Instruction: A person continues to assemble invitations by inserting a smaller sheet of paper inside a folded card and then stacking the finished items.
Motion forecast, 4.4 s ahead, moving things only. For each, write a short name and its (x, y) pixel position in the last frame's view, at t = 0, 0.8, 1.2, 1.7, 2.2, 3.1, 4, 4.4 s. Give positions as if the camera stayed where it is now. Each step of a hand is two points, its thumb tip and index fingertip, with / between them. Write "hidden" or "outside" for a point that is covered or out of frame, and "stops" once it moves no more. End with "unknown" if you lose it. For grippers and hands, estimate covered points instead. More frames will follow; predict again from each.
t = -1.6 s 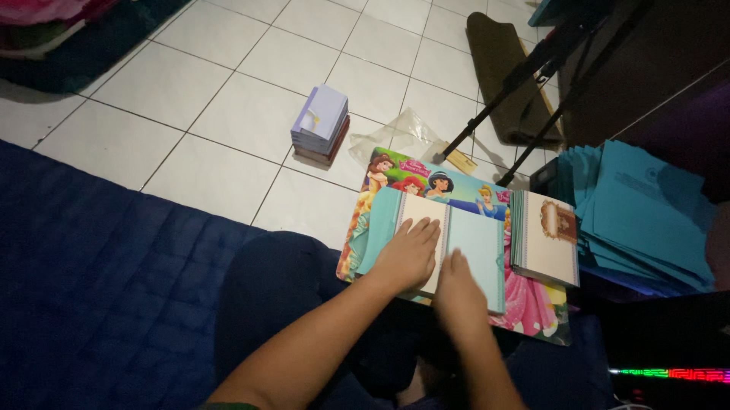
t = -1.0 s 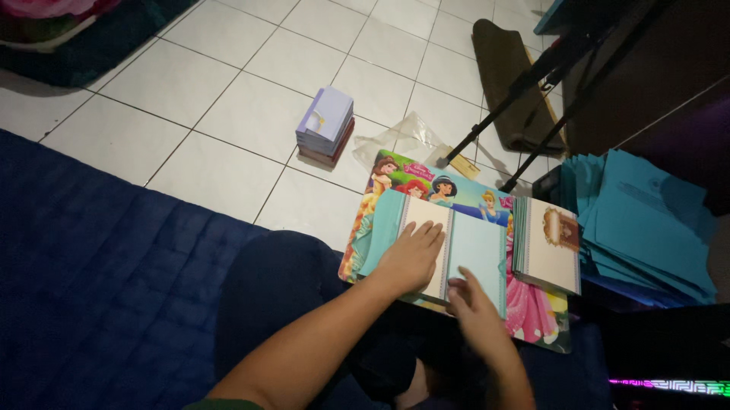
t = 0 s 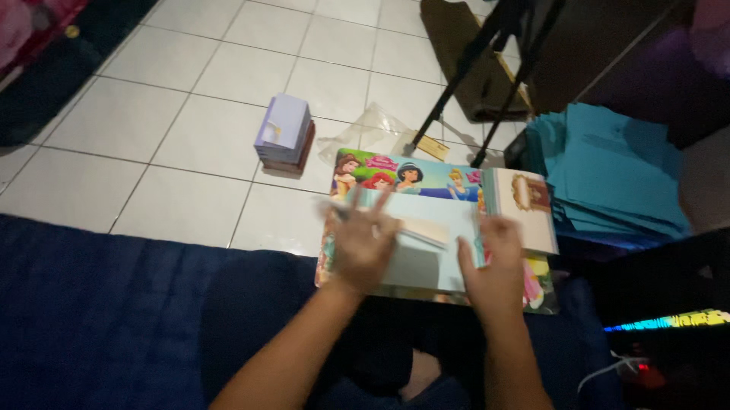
cream and teal invitation card: (394, 228) (397, 235) (393, 236) (389, 239) (393, 237) (385, 238) stops
left hand: (398, 224)/(399, 227) (372, 217)/(350, 181) (422, 266)/(414, 228) (424, 272)/(411, 226) (425, 270)/(413, 227) (426, 268)/(416, 231) (409, 239)/(405, 216) (406, 247)/(405, 220)
right hand: (461, 241)/(474, 223) (428, 253)/(439, 234) (433, 252)/(435, 233) (433, 251)/(417, 235) (460, 240)/(446, 230) (431, 264)/(427, 235) (420, 269)/(418, 246) (409, 279)/(411, 261)

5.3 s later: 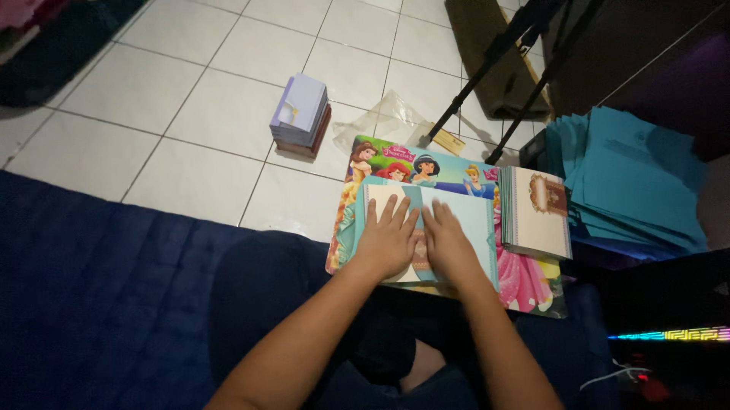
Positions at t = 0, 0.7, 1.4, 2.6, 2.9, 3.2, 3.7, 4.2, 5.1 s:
cream and teal invitation card: (397, 232) (394, 231) (444, 242) (542, 211) stops
cream and teal invitation card: (468, 225) (468, 225) (468, 225) (468, 225) (468, 225) (468, 225) (450, 227) (448, 227) (431, 229)
left hand: (417, 236)/(417, 211) (419, 299)/(439, 254) (426, 246)/(438, 235) (436, 280)/(440, 249) (436, 276)/(438, 244) (435, 277)/(438, 245) (437, 277)/(437, 244) (434, 278)/(437, 247) (440, 269)/(438, 249)
right hand: (426, 230)/(423, 208) (438, 272)/(437, 279) (475, 268)/(472, 264) (555, 243)/(559, 248) (480, 254)/(485, 251) (476, 257)/(499, 242) (480, 253)/(495, 236) (521, 245)/(456, 234) (455, 275)/(465, 280)

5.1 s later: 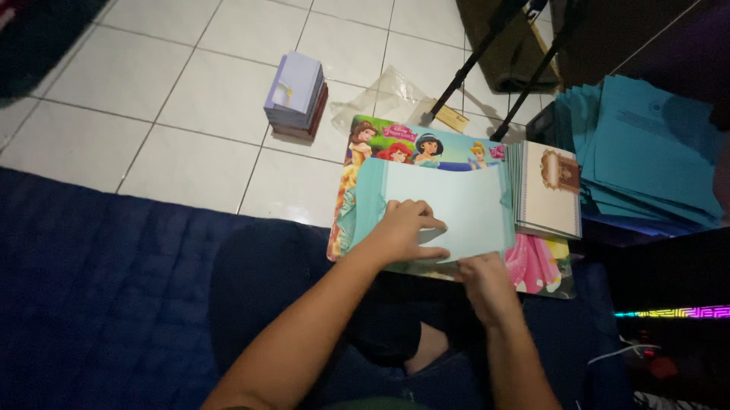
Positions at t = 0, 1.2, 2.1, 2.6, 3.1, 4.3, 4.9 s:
cream and teal invitation card: (436, 213) (414, 207) (415, 207) (412, 213) stops
left hand: (445, 251)/(443, 230) (394, 210)/(379, 207) (404, 191)/(389, 162) (434, 226)/(443, 212) (433, 224)/(436, 196) (423, 222)/(440, 195) (424, 219)/(440, 191)
right hand: (461, 257)/(470, 261) (416, 284)/(408, 237) (418, 288)/(399, 245) (433, 273)/(436, 244) (438, 187)/(443, 170) (445, 231)/(441, 241) (438, 225)/(445, 220)

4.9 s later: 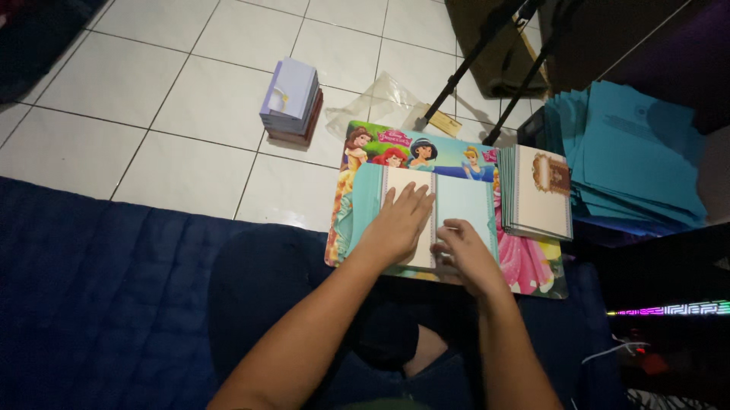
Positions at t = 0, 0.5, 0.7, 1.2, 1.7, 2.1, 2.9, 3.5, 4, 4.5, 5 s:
cream and teal invitation card: (407, 219) (407, 214) (412, 214) (409, 207) (399, 219) (393, 219) (394, 219) (394, 220) (517, 215) (541, 193) (536, 194)
left hand: (420, 222)/(435, 195) (425, 224)/(445, 200) (426, 210)/(434, 205) (385, 201)/(361, 163) (435, 253)/(427, 209) (414, 232)/(423, 208) (419, 217)/(418, 192) (411, 292)/(428, 241) (513, 202)/(526, 190) (522, 201)/(518, 189) (509, 126)/(504, 130)
right hand: (434, 228)/(440, 223) (421, 238)/(431, 257) (439, 245)/(441, 248) (447, 228)/(456, 211) (444, 230)/(444, 214) (427, 260)/(424, 230) (423, 189)/(419, 168) (451, 298)/(429, 261) (516, 224)/(512, 211) (548, 218)/(560, 206) (515, 112)/(515, 107)

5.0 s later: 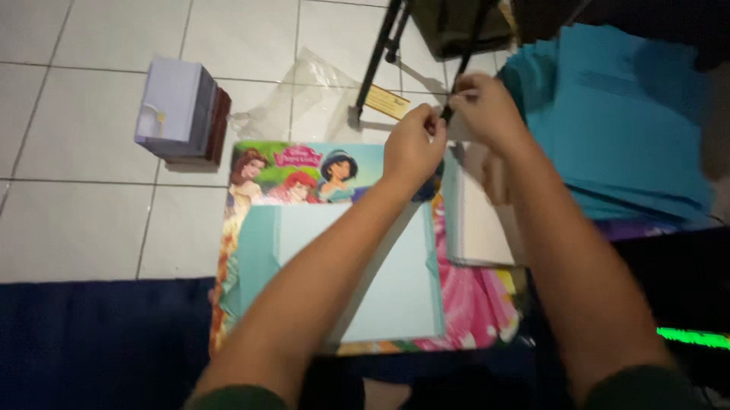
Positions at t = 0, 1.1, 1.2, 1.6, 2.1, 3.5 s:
black inline light remote: (451, 109) (462, 45) (459, 46) (452, 43) (450, 44) (458, 45)
left hand: (439, 124)/(433, 131) (415, 109)/(414, 119) stops
right hand: (451, 97)/(453, 87) (451, 59)/(450, 23) (444, 54)/(447, 23) (452, 59)/(440, 33) (453, 57)/(438, 31) (457, 45)/(448, 38)

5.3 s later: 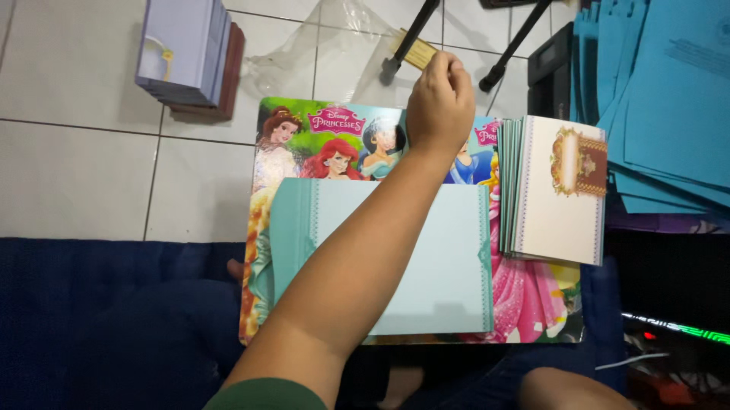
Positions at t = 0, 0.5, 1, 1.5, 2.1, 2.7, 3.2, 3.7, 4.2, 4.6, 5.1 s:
cream and teal invitation card: (420, 260) (420, 260) (420, 260) (420, 260) (420, 260) (399, 273) (380, 271) (353, 274) (353, 279) (349, 275) (354, 259)
left hand: (454, 68)/(460, 72) (452, 66)/(450, 81) (497, 92)/(511, 83) (414, 312)/(412, 277) (407, 336)/(405, 311) (399, 323)/(403, 293) (388, 308)/(400, 292) (350, 249)/(330, 248) (354, 251)/(319, 251) (398, 276)/(410, 254) (393, 276)/(395, 234)

